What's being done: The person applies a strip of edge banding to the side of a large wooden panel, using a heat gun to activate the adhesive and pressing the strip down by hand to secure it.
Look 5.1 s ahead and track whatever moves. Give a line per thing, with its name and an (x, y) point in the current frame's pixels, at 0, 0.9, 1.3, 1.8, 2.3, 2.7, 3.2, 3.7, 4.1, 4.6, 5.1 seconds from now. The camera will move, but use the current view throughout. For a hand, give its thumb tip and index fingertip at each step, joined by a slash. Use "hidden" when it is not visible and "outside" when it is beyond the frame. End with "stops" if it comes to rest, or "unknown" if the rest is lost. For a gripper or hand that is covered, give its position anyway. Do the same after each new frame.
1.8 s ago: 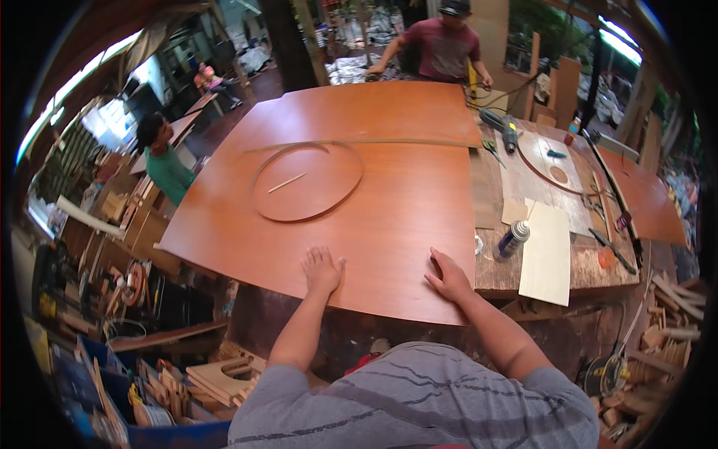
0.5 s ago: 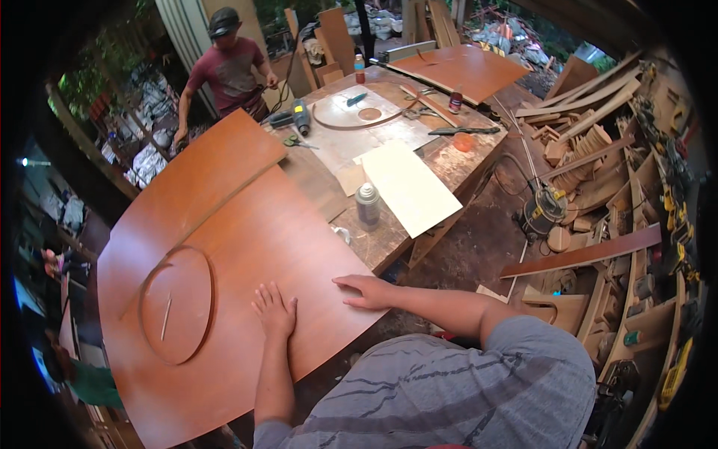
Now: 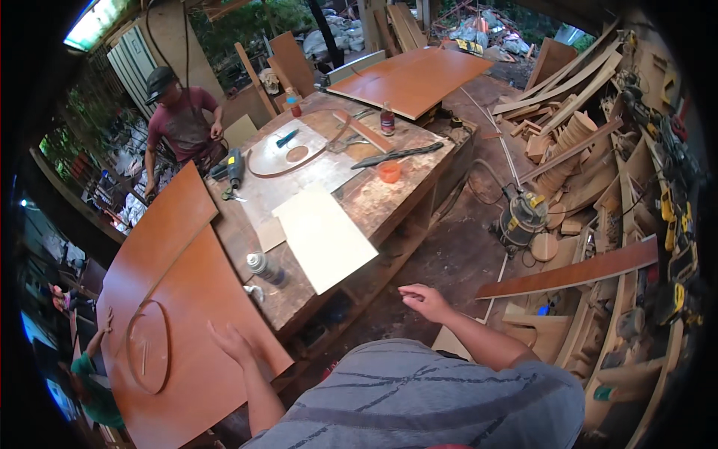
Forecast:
gray heat gun with power cord: (233, 167) (233, 167) (233, 167) (233, 167) (233, 167) (233, 167) (234, 165) (250, 162) (312, 177) (384, 178) (362, 105)
left hand: (233, 322)/(214, 315) (445, 191)/(445, 181) (417, 169)/(415, 168) (405, 207)/(407, 211) (311, 182)/(309, 182) (252, 171)/(243, 166) (244, 177)/(223, 173) (258, 181)/(237, 175) (326, 203)/(294, 193) (390, 211)/(361, 185) (329, 132)/(299, 121)
right hand: (403, 300)/(398, 287) (445, 204)/(439, 195) (427, 178)/(417, 175) (427, 176)/(413, 176) (405, 168)/(387, 161) (406, 164)/(394, 145) (409, 168)/(403, 151) (408, 166)/(395, 146) (389, 160)/(367, 137) (367, 175)/(337, 156) (373, 109)/(347, 112)

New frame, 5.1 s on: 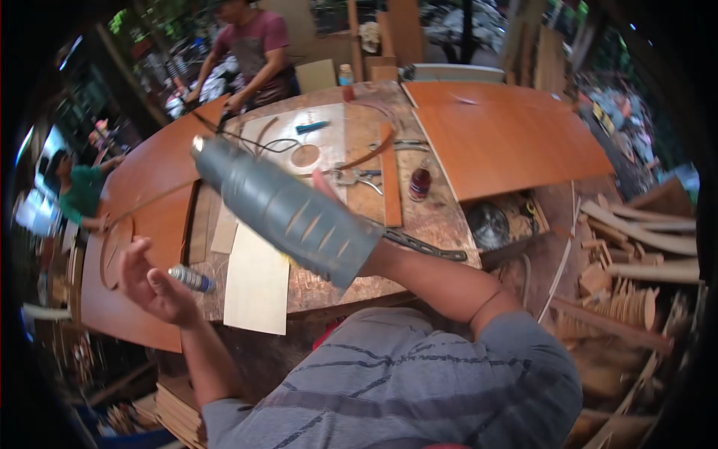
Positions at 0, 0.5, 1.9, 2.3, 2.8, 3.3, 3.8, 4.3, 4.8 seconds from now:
gray heat gun with power cord: (286, 213) (476, 193) (595, 271) (593, 247) (616, 213) (629, 203) (628, 198) stops
left hand: (189, 265)/(161, 231) (380, 312)/(395, 298) (472, 307)/(474, 302) (499, 275)/(500, 271) (532, 258)/(525, 254) (544, 244)/(536, 235) (552, 237)/(542, 222) (552, 227)/(542, 212) (545, 230)/(535, 213)
right hand: (315, 218)/(291, 191) (451, 245)/(451, 231) (592, 288)/(598, 271) (593, 256)/(598, 248) (611, 221)/(613, 221) (622, 208)/(618, 205) (621, 196)/(618, 196) stops

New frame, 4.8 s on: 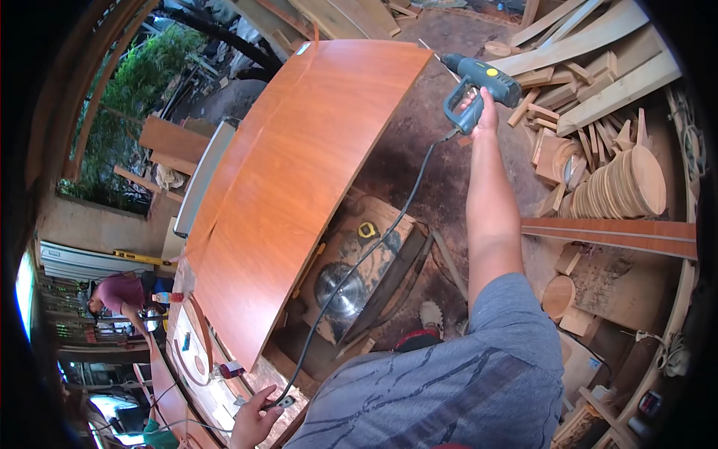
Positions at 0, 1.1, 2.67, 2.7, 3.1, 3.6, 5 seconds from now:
gray heat gun with power cord: (485, 81) (482, 73) (472, 117) (472, 118) (467, 128) (458, 146) (415, 215)
left hand: (279, 409)/(272, 387) (275, 409)/(268, 387) (287, 424)/(278, 403) (287, 424)/(278, 403) (287, 425)/(278, 403) (287, 426)/(278, 405) (290, 440)/(279, 420)
right hand: (482, 84)/(476, 91) (479, 76)/(472, 81) (479, 130)/(471, 134) (479, 131)/(471, 135) (475, 144)/(467, 151) (470, 164)/(461, 170) (437, 236)/(427, 248)

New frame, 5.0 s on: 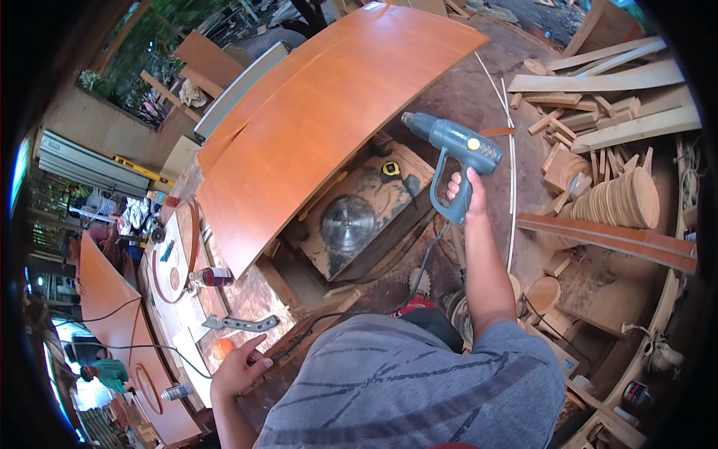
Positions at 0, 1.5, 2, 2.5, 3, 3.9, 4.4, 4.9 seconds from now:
gray heat gun with power cord: (457, 144) (383, 216) (343, 252) (308, 277) (290, 288) (359, 232) (311, 265) (310, 268)
left hand: (269, 362)/(262, 335) (242, 390)/(238, 394) (257, 393)/(252, 393) (256, 399)/(258, 394) (257, 407)/(258, 395) (262, 397)/(261, 389) (262, 405)/(259, 395) (260, 407)/(255, 395)
right hand: (471, 165)/(459, 176) (402, 235)/(395, 243) (366, 268)/(360, 280) (332, 290)/(330, 302) (314, 301)/(314, 313) (380, 253)/(369, 247) (335, 279)/(332, 292) (334, 284)/(331, 295)

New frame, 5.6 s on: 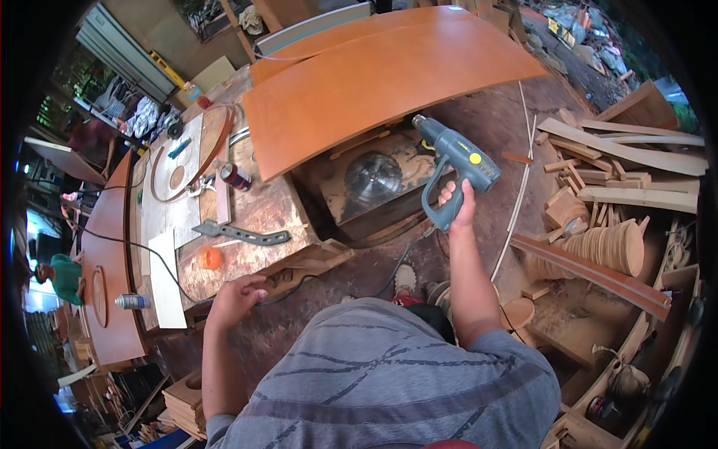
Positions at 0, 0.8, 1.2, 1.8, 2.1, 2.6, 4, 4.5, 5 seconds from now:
gray heat gun with power cord: (460, 155) (515, 130) (539, 125) (575, 79) (519, 7) outside outside outside outside
left hand: (260, 293)/(260, 278) (292, 260)/(288, 246) (298, 254)/(295, 239) (299, 239)/(296, 221) (273, 218)/(266, 199) (251, 197)/(249, 199) (296, 160)/(287, 166) (301, 199)/(292, 205) (300, 206)/(292, 210)
right hand: (468, 177)/(454, 185) (519, 147)/(507, 149) (540, 137)/(529, 139) (574, 91)/(575, 87) (525, 24)/(527, 9) outside outside outside outside

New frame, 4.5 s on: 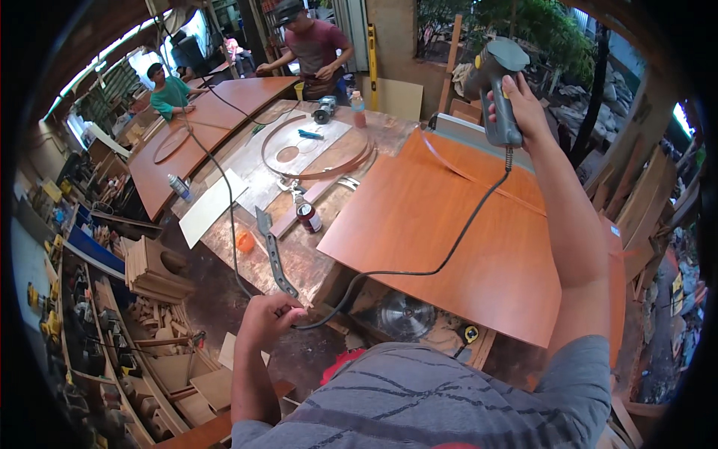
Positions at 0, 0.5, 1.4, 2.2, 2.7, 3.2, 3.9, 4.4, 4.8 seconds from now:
gray heat gun with power cord: (497, 71) (491, 72) (494, 82) (520, 114) (545, 129) (571, 149) (601, 174) (620, 190) (631, 199)
left hand: (304, 310)/(296, 305) (298, 312)/(293, 308) (309, 307)/(305, 300) (320, 301)/(317, 295) (324, 302)/(322, 291) (330, 297)/(329, 290) (338, 295)/(338, 287) (345, 296)/(346, 288) (353, 296)/(352, 286)
right hand: (503, 74)/(516, 71) (512, 71)/(498, 75) (517, 81)/(498, 93) (544, 110)/(525, 125) (565, 128)/(554, 136) (588, 149)/(579, 155) (615, 173)/(607, 175) (630, 188)/(627, 190) (639, 197)/(639, 199)

